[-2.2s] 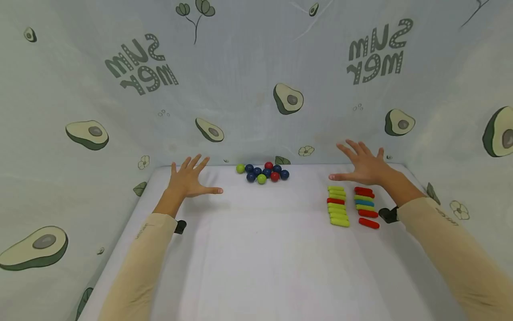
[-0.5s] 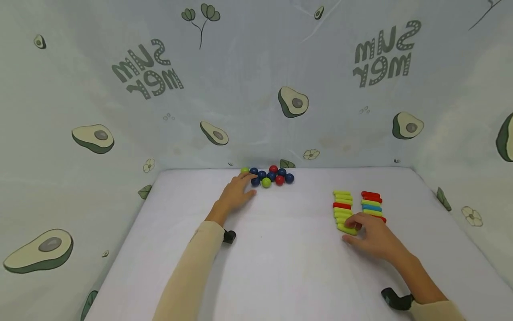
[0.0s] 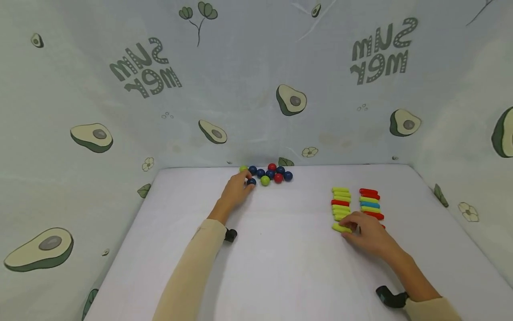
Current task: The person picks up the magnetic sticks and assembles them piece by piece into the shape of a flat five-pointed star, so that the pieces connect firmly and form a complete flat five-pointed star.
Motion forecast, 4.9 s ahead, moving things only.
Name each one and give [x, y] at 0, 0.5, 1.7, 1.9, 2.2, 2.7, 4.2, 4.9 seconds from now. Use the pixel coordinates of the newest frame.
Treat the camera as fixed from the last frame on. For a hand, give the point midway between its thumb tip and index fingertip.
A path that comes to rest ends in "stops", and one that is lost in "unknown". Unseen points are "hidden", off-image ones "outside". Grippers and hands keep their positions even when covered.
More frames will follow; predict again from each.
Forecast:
dark blue magnetic ball: [251, 182] [247, 199] [265, 226] [265, 226] [261, 227] [255, 227] hidden hidden
yellow-green magnetic stick: [342, 228] [325, 227] [281, 226] [279, 226] [275, 226] [268, 226] [263, 229] [264, 227]
lime green magnetic ball: [265, 180] [265, 180] [265, 180] [265, 180] [265, 180] [265, 180] [269, 189] [279, 215]
left hand: [262, 182] [259, 200] [278, 228] stops
right hand: [352, 234] [334, 231] [289, 228] [288, 229] [285, 228] [283, 223] [277, 190] [287, 215]

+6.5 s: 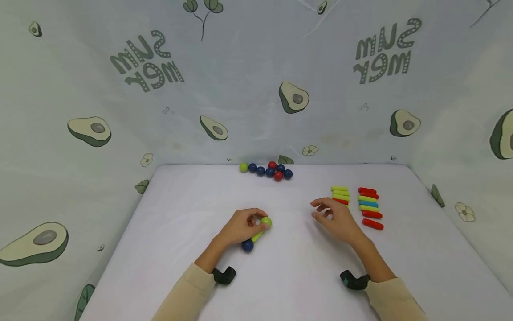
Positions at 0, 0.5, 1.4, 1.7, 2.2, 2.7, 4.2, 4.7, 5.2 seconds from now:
dark blue magnetic ball: [248, 245] [247, 245] [249, 246] [249, 245] [250, 246] [250, 249] [252, 261] stops
yellow-green magnetic stick: [256, 236] [256, 236] [258, 235] [258, 235] [258, 235] [259, 236] [253, 246] stops
lime green magnetic ball: [266, 222] [266, 222] [266, 221] [267, 221] [266, 221] [264, 222] [254, 226] stops
yellow-green magnetic stick: [343, 217] [343, 216] [318, 221] [302, 221] [284, 223] [279, 224] [267, 223] stops
dark blue magnetic ball: [288, 174] [288, 174] [288, 174] [288, 174] [288, 174] [288, 174] [288, 174] [288, 175] [293, 190]
right hand: [323, 212] [353, 218] [327, 223] [311, 223] [292, 225] [289, 225] [299, 172] [297, 174] [302, 192]

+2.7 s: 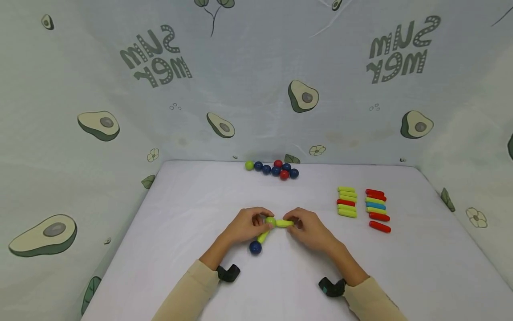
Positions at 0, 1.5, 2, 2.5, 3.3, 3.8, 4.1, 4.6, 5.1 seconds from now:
dark blue magnetic ball: [255, 248] [257, 260] [255, 260] [255, 261] [255, 261] [259, 264] [269, 271] stops
yellow-green magnetic stick: [264, 235] [258, 245] [257, 245] [258, 246] [257, 246] [259, 248] [264, 254] stops
lime green magnetic ball: [270, 222] [260, 226] [260, 226] [260, 226] [260, 227] [259, 234] [258, 238] [256, 241] [255, 242]
yellow-green magnetic stick: [285, 224] [272, 222] [272, 222] [273, 223] [273, 224] [275, 224] [269, 228] [265, 231] [264, 232]
dark blue magnetic ball: [294, 173] [294, 173] [295, 174] [300, 191] [288, 219] [285, 220] [278, 218] [272, 218] [272, 218]
right hand: [295, 225] [306, 171] [304, 174] [309, 192] [298, 221] [295, 223] [288, 220] [302, 215] [354, 211]

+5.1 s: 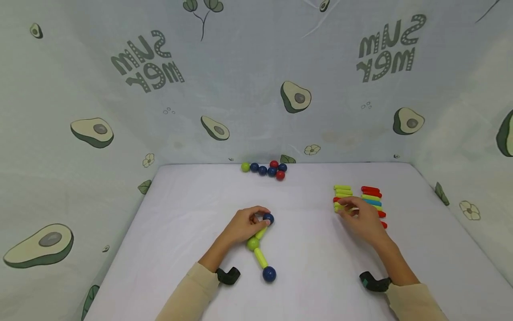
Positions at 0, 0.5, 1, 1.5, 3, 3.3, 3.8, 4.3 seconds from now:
yellow-green magnetic stick: [261, 258] [260, 258] [259, 259] [260, 259] [262, 269] stops
lime green magnetic ball: [252, 243] [252, 243] [252, 243] [253, 244] [251, 255] stops
yellow-green magnetic stick: [261, 233] [261, 233] [261, 234] [261, 234] [254, 245] stops
dark blue magnetic ball: [269, 218] [268, 218] [268, 219] [269, 220] [260, 224] stops
yellow-green magnetic stick: [339, 210] [345, 213] [335, 216] [308, 218] [273, 223] [270, 221] stops
right hand: [350, 209] [355, 216] [343, 218] [315, 219] [287, 224] [292, 217] [291, 190] [291, 175]

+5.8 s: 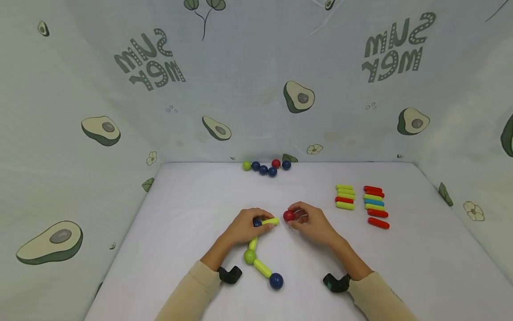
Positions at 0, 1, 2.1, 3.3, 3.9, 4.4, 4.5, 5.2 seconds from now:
dark blue magnetic ball: [276, 281] [303, 281] [302, 271] stops
yellow-green magnetic stick: [262, 268] [286, 278] [285, 271] [285, 273] [287, 276] stops
lime green magnetic ball: [250, 256] [268, 276] [268, 272] [268, 273] [270, 278] stops
yellow-green magnetic stick: [253, 244] [262, 258] [260, 256] [260, 257] [260, 261] [260, 265] stops
dark blue magnetic ball: [257, 223] [256, 243] [252, 242] [252, 241] [251, 247] [249, 252] stops
yellow-green magnetic stick: [270, 221] [265, 235] [259, 233] [260, 232] [259, 237] [255, 244] stops
red magnetic ball: [289, 216] [274, 222] [267, 218] [269, 218] [266, 221] [262, 224] stops
yellow-green magnetic stick: [345, 206] [345, 206] [346, 212] [287, 220] [280, 224] [276, 225] stops
right hand: [299, 218] [296, 219] [356, 216] [296, 222] [293, 225] [293, 207] [295, 198] [297, 167]

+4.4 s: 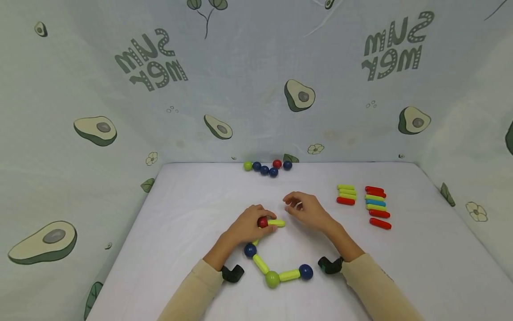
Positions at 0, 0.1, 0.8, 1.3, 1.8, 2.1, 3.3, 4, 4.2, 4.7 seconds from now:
dark blue magnetic ball: [306, 272] [306, 272] [305, 270] [305, 270] [304, 269] [305, 269] [307, 267] [305, 258] [304, 254] [307, 260]
yellow-green magnetic stick: [289, 276] [290, 275] [289, 274] [290, 274] [288, 273] [289, 274] [292, 275] [294, 269] [294, 266] [296, 272]
lime green magnetic ball: [273, 279] [273, 279] [272, 279] [272, 278] [272, 278] [272, 278] [277, 284] [281, 281] [283, 280] [285, 284]
yellow-green magnetic stick: [261, 264] [261, 264] [260, 264] [260, 264] [260, 262] [260, 262] [262, 271] [265, 273] [267, 272] [268, 277]
dark blue magnetic ball: [250, 251] [250, 250] [250, 250] [250, 250] [249, 249] [250, 250] [249, 260] [250, 265] [250, 266] [251, 270]
yellow-green magnetic stick: [256, 243] [256, 242] [254, 240] [255, 240] [254, 239] [254, 240] [251, 247] [249, 247] [248, 248] [250, 252]
red magnetic ball: [263, 222] [262, 221] [260, 220] [259, 220] [260, 220] [259, 219] hidden hidden [247, 236] [249, 237]
yellow-green magnetic stick: [277, 223] [276, 222] [274, 220] [274, 220] [275, 220] [275, 221] [269, 223] [261, 218] [259, 218] [262, 221]
dark blue magnetic ball: [288, 165] [288, 165] [288, 165] [288, 171] [296, 183] [298, 207] [281, 220] [268, 213] [266, 213] [269, 216]
red magnetic stick: [345, 202] [345, 202] [345, 202] [345, 202] [345, 202] [345, 202] [345, 202] [345, 200] [345, 204] [326, 214]
left hand: [285, 225] [285, 225] [283, 223] [283, 223] [283, 223] [283, 223] [289, 222] [277, 215] [275, 216] [279, 219]
right hand: [294, 206] [296, 196] [298, 166] [296, 171] [305, 185] [306, 208] [299, 219] [354, 206] [355, 209] [334, 215]

